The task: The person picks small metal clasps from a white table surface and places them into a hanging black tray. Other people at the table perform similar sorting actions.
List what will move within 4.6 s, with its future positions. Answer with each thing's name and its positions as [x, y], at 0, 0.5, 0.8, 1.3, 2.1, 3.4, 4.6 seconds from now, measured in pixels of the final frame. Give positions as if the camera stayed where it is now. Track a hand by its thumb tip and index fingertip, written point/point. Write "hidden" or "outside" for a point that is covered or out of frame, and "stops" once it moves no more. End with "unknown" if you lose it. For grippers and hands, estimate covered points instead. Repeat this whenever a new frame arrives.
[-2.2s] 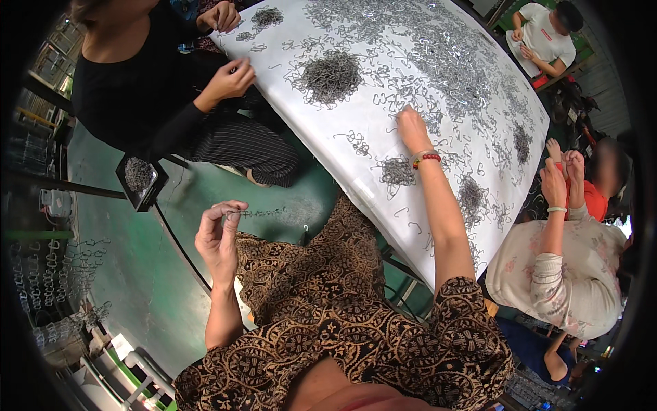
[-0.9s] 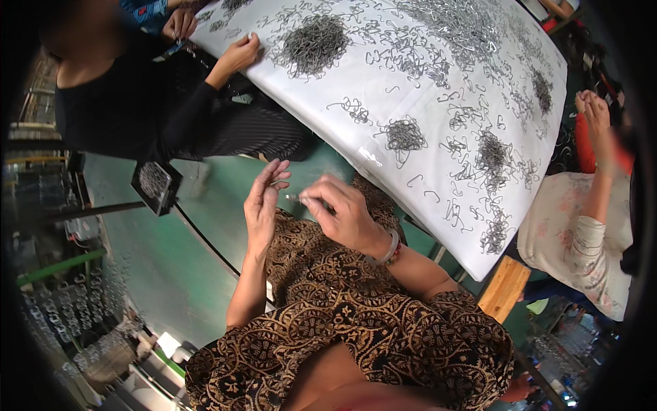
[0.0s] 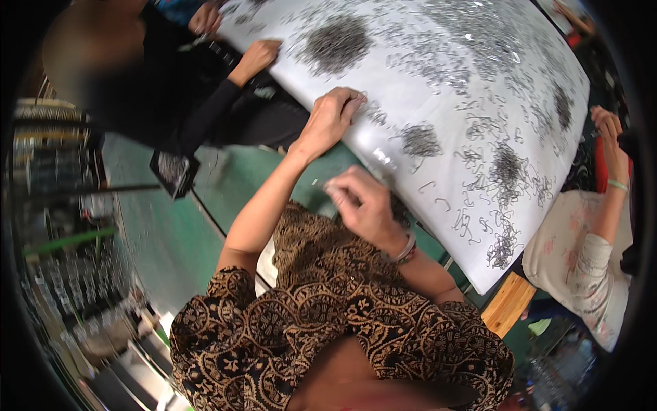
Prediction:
chain of metal hooks and clasps: [322, 184] [327, 163] [314, 167] [316, 175] [332, 154] [319, 174] [320, 168]
left hand: [359, 104]/[359, 101] [316, 158]/[316, 152] [309, 152]/[311, 146] [316, 159]/[316, 152] [328, 158]/[327, 148] [314, 93]/[315, 90] [320, 152]/[321, 146]
right hand: [333, 188]/[334, 186] [332, 162]/[331, 159] [377, 134]/[376, 117] [441, 90]/[440, 85] [341, 151]/[341, 151] [337, 158]/[338, 156] [433, 79]/[439, 78]

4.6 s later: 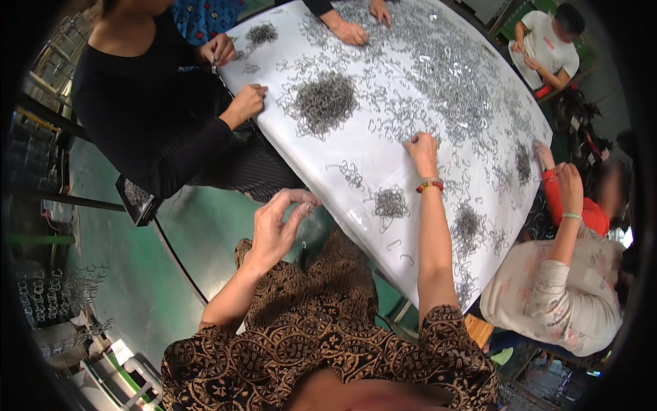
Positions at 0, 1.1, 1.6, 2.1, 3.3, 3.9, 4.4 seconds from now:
chain of metal hooks and clasps: [307, 218] [295, 228] [312, 214] [315, 227] [312, 226] [339, 194] [229, 285]
left hand: [309, 204]/[310, 199] [294, 212]/[296, 208] [308, 209]/[309, 201] [315, 221]/[316, 211] [356, 143]/[353, 137] [340, 184]/[337, 175] [199, 221]/[190, 204]
right hand: [406, 142]/[411, 141] [428, 143]/[427, 137] [341, 208]/[341, 199] [326, 220]/[328, 209] [336, 209]/[343, 187] [344, 191]/[355, 173] [314, 155]/[311, 141]

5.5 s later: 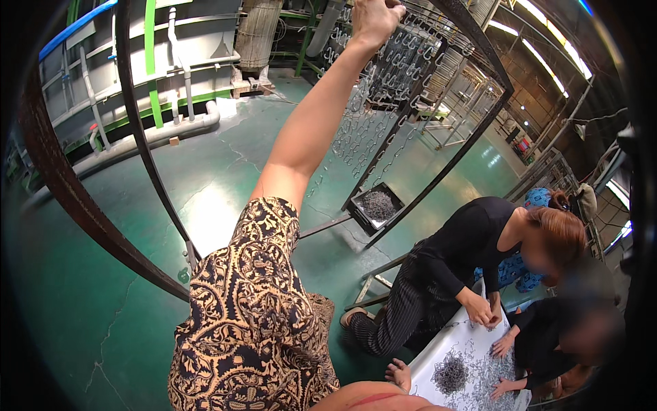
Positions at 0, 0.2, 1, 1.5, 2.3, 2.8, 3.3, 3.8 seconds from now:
left hand: [402, 6]/[396, 7] outside [342, 4]/[335, 5] [470, 344]/[478, 339] [431, 359]/[435, 360] [445, 356]/[443, 355] [422, 390]/[422, 391] outside
right hand: [389, 366]/[393, 360] [389, 366]/[393, 360] [384, 361]/[389, 353] [361, 398]/[372, 390] outside outside outside outside

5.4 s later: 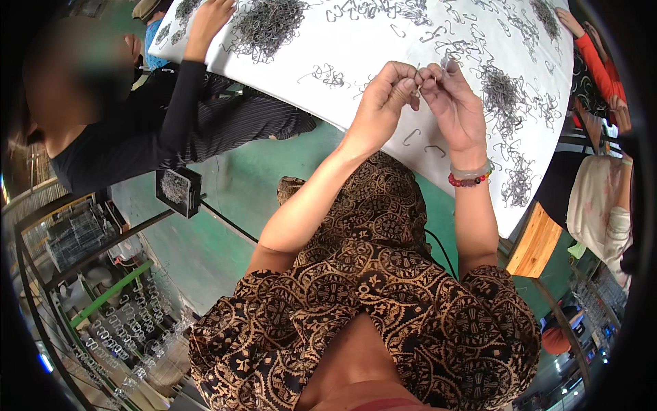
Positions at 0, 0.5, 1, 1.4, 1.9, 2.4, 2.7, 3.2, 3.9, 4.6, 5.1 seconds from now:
chain of metal hooks and clasps: [418, 86] [422, 75] [421, 86] [415, 78] [362, 82] [341, 102] [313, 106] [305, 136] [336, 110] [341, 117] [312, 179]
left hand: [412, 79]/[417, 79] [387, 88]/[389, 77] [388, 82]/[386, 77] [402, 92]/[401, 85] [334, 99]/[334, 90] [328, 91]/[329, 86] [306, 102]/[309, 97] [300, 120]/[301, 116] [331, 117]/[328, 108] [269, 57]/[266, 55] [293, 43]/[290, 38]
right hand: [447, 76]/[445, 65] [429, 80]/[427, 74] [427, 89]/[425, 83] [427, 81]/[426, 75] [368, 87]/[371, 73] [349, 104]/[354, 87] [398, 52]/[397, 46] [394, 40]/[393, 37] [339, 104]/[342, 76] [344, 116]/[347, 94] [324, 180]/[322, 161]

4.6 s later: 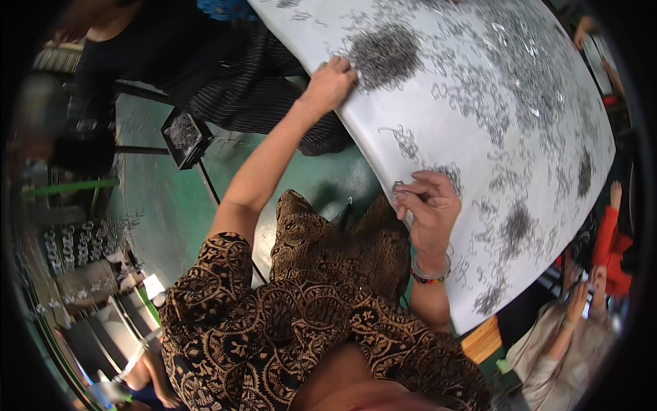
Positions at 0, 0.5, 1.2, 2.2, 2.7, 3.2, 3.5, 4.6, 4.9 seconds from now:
chain of metal hooks and clasps: [396, 188] [345, 226] [339, 235] [339, 231] [344, 230] [343, 231] [349, 223] [353, 175] [344, 172]
left hand: [351, 84]/[350, 81] [383, 90]/[383, 84] [401, 150]/[398, 145] [413, 101]/[412, 95] [381, 125]/[380, 122] [354, 79]/[352, 77] [351, 78]/[350, 64] [351, 168]/[353, 161] [344, 161]/[346, 155]
right hand: [399, 190]/[412, 172] [355, 233]/[363, 217] [347, 237]/[354, 224] [345, 237]/[354, 223] [352, 238]/[360, 224] [354, 238]/[362, 225] [355, 231]/[363, 217] [405, 162]/[415, 140] [431, 157]/[438, 147]

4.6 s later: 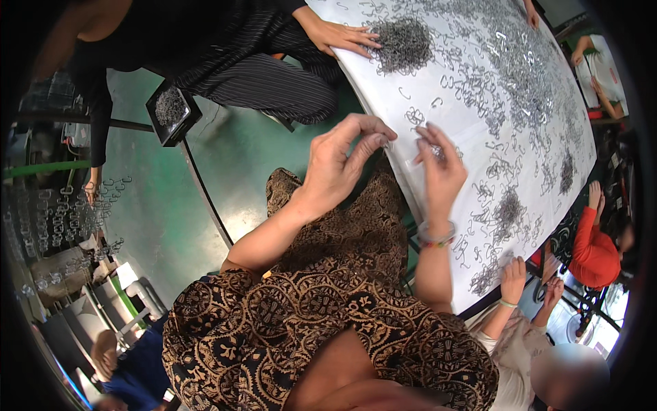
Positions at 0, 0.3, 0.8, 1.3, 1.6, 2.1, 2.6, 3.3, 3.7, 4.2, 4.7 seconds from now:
chain of metal hooks and clasps: [382, 144] [370, 141] [355, 150] [351, 153] [362, 150] [401, 148] [398, 185] [374, 190] [367, 187] [391, 162] [390, 178]
left hand: [381, 137]/[383, 130] [372, 130]/[374, 124] [360, 133]/[361, 129] [354, 129]/[358, 124] [368, 136]/[369, 127] [393, 150]/[393, 141] [381, 143]/[389, 124] [390, 33]/[386, 29] [402, 72]/[401, 74] [386, 169]/[387, 153] [384, 175]/[381, 164]
right hand: [419, 141]/[429, 121] [431, 143]/[439, 134] [421, 95]/[414, 84] [444, 105]/[439, 97] [447, 100]/[446, 97] [407, 149]/[420, 118] [405, 182]/[421, 163] [375, 197]/[388, 170] [373, 193]/[384, 166] [390, 173]/[412, 146] [384, 186]/[407, 162]

